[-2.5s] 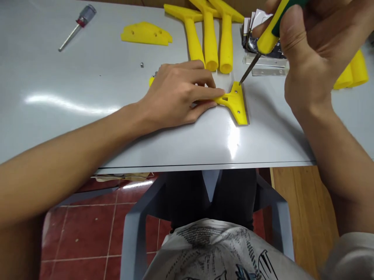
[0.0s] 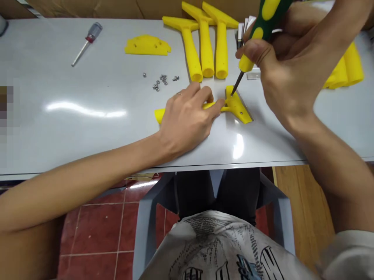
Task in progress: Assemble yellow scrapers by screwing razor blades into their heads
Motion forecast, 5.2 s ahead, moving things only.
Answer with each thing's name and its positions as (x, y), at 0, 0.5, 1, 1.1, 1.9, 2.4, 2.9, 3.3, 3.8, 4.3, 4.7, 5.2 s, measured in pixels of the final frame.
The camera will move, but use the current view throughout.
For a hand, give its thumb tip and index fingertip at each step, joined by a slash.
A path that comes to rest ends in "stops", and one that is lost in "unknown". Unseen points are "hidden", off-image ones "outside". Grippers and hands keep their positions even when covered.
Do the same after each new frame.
green and yellow screwdriver: hidden (272, 24) hidden outside (263, 90) stops
yellow scraper: (210, 107) (213, 110) (211, 108) (209, 107) (140, 53) outside outside hidden outside outside outside (209, 62)
black and white card sleeve: hidden outside outside outside (263, 35) (273, 18) (235, 42) (254, 16) (263, 3) (254, 42) outside (248, 43)
left hand: (214, 108)/(222, 103) (205, 108)/(225, 107) (217, 111)/(228, 107) (213, 109)/(225, 101) outside/(174, 36) outside outside outside outside outside outside/(188, 37) unknown

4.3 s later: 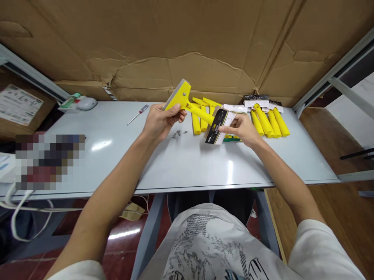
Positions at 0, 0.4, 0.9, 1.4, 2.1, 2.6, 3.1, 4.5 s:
yellow scraper: (195, 110) (202, 115) (202, 133) (214, 131) (273, 123) (271, 121) stops
black and white card sleeve: (220, 126) (226, 119) (215, 130) (207, 125) (272, 105) (266, 103) (263, 113) (263, 113)
yellow scraper: (196, 122) (196, 122) (196, 122) (196, 122) (196, 122) (196, 122) (195, 124) (219, 109)
left hand: (184, 102)/(181, 109) (196, 116)/(194, 121) unknown
right hand: (216, 133)/(219, 121) (220, 124)/(229, 110) (209, 132)/(214, 109) (209, 136)/(206, 126) (267, 106)/(269, 102) (265, 102)/(267, 100) (217, 118)/(217, 112) (228, 108)/(226, 103)

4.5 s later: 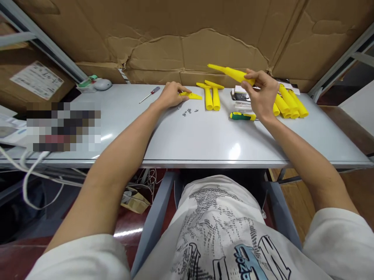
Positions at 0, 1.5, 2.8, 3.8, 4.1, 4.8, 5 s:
green and yellow screwdriver: (244, 117) (228, 102) (228, 95) stops
yellow scraper: (235, 75) (195, 94) (219, 115) (216, 116) (215, 115) (211, 107) (210, 106)
steel razor blade: hidden hidden (241, 104) (238, 107) (238, 109) (230, 94) (229, 92)
right hand: (242, 83)/(240, 79) (221, 97)/(224, 91) (241, 97)/(246, 101) (243, 102)/(253, 103) (241, 104)/(251, 104) (235, 98)/(241, 106) (229, 105)/(234, 115)

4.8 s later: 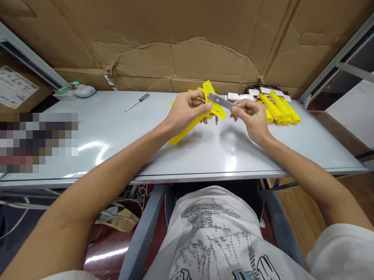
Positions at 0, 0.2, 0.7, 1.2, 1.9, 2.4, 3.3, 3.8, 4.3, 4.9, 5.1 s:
yellow scraper: (196, 121) (196, 120) (198, 125) (197, 127) (198, 142) (200, 141) (198, 143) (196, 143) stops
steel razor blade: (222, 102) (220, 100) (222, 107) (218, 118) (222, 141) (222, 140) (222, 142) (222, 142) (219, 141) (219, 145) (219, 145)
yellow cover plate: (183, 106) (183, 106) (183, 106) (183, 106) (183, 106) (177, 107) (237, 132) (241, 139) (219, 140) hidden hidden
left hand: (222, 106)/(212, 106) (225, 107)/(214, 107) (230, 112)/(217, 115) (222, 124)/(209, 123) (222, 142)/(211, 137) (222, 141)/(218, 130) (218, 128)/(214, 125) (215, 131)/(215, 131) (210, 148)/(208, 135) (223, 128)/(219, 123) (226, 128)/(219, 127)
right hand: (226, 106)/(233, 114) (221, 113)/(227, 123) (216, 123)/(223, 115) (225, 108)/(228, 113) (211, 104)/(207, 108) (185, 114)/(181, 107) (239, 144)/(238, 130) (240, 151)/(241, 139) (224, 153)/(222, 134) (226, 107)/(233, 122) (221, 118)/(227, 120)

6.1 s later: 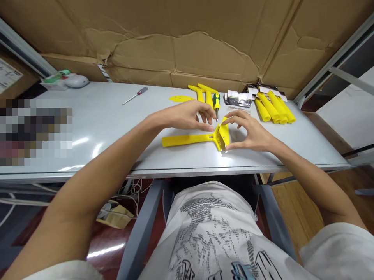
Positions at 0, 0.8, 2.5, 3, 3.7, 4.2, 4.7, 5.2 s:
yellow scraper: (196, 138) (196, 137) (176, 94) (174, 99) (175, 100) (204, 112) (214, 117) (215, 119)
steel razor blade: (223, 142) (223, 139) (197, 72) (194, 79) (197, 82) (226, 114) (230, 120) (230, 123)
yellow cover plate: (224, 133) (219, 138) (189, 74) (190, 80) (190, 83) (216, 112) (220, 116) (221, 116)
small metal screw: hidden hidden hidden hidden (205, 118) (211, 114) (219, 109) (220, 109)
left hand: (216, 132)/(215, 124) (209, 142)/(214, 131) (201, 79)/(188, 85) (199, 90)/(191, 87) (199, 90)/(181, 76) (220, 121)/(209, 103) (220, 125)/(213, 107) (222, 126)/(213, 107)
right hand: (223, 154)/(220, 127) (219, 160)/(217, 138) (202, 113)/(201, 118) (195, 115)/(195, 119) (210, 113)/(205, 116) (219, 102)/(221, 96) (216, 107)/(221, 104) (217, 112)/(219, 101)

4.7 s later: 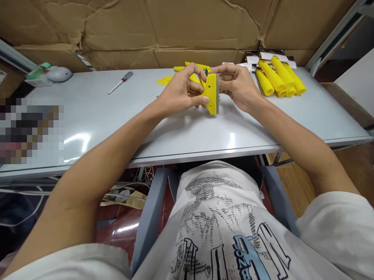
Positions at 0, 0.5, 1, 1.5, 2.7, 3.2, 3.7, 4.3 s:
yellow scraper: (203, 95) (204, 95) (202, 92) (201, 92) (140, 66) (147, 62) (151, 63) (152, 65)
steel razor blade: (217, 94) (219, 94) (215, 90) (215, 90) (145, 30) (155, 41) (159, 44) (162, 49)
yellow cover plate: (212, 94) (212, 94) (210, 90) (209, 90) (141, 35) (151, 45) (155, 49) (158, 52)
small metal screw: (210, 86) (210, 86) (207, 83) (206, 83) (131, 28) (142, 35) (147, 41) (150, 44)
left hand: (213, 105)/(203, 85) (214, 105)/(203, 84) (216, 103)/(202, 79) (219, 100)/(202, 80) (155, 29)/(132, 31) (167, 42)/(141, 38) (171, 44)/(146, 42) (174, 48)/(149, 45)
right hand: (204, 83)/(213, 79) (206, 89)/(210, 76) (207, 65)/(210, 74) (204, 83)/(212, 70) (189, 98)/(182, 102) (174, 100)/(179, 108) unknown

